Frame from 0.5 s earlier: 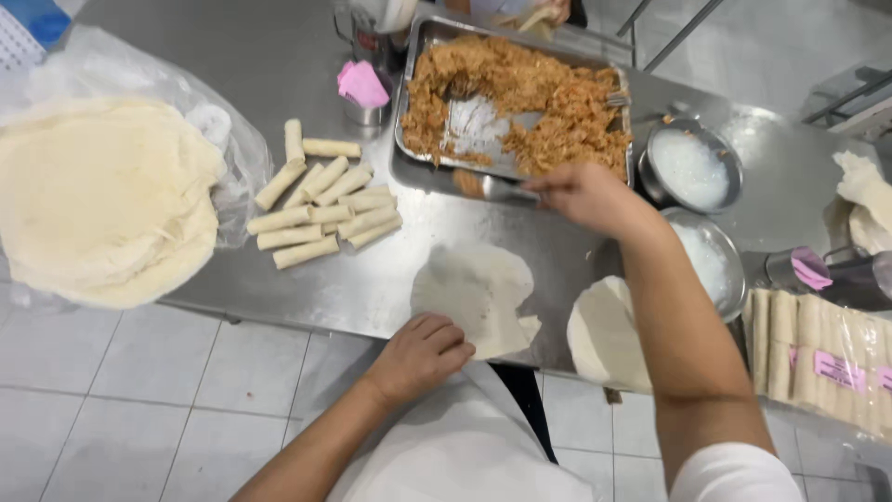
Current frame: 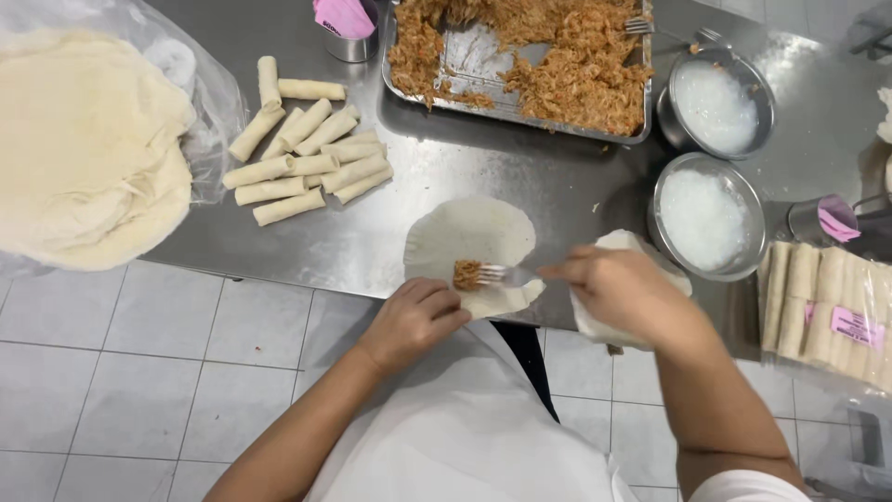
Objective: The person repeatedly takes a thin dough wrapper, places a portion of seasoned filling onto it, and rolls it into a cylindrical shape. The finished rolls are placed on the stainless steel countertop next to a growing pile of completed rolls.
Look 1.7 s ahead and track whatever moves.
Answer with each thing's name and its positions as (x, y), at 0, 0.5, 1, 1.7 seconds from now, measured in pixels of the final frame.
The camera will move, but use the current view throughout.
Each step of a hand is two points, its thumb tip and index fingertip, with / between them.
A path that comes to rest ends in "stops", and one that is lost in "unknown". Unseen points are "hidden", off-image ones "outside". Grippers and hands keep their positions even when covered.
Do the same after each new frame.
metal fork: (527, 275) (613, 164) (591, 173) (591, 173)
thin round dough wrapper: (471, 255) (471, 255) (470, 226) (471, 232)
left hand: (462, 315)/(461, 315) (471, 315)/(469, 313) (465, 247)/(468, 230) (439, 258)/(442, 251)
right hand: (572, 281)/(544, 276) (633, 196)/(619, 165) (471, 262)/(475, 247) (483, 254)/(465, 247)

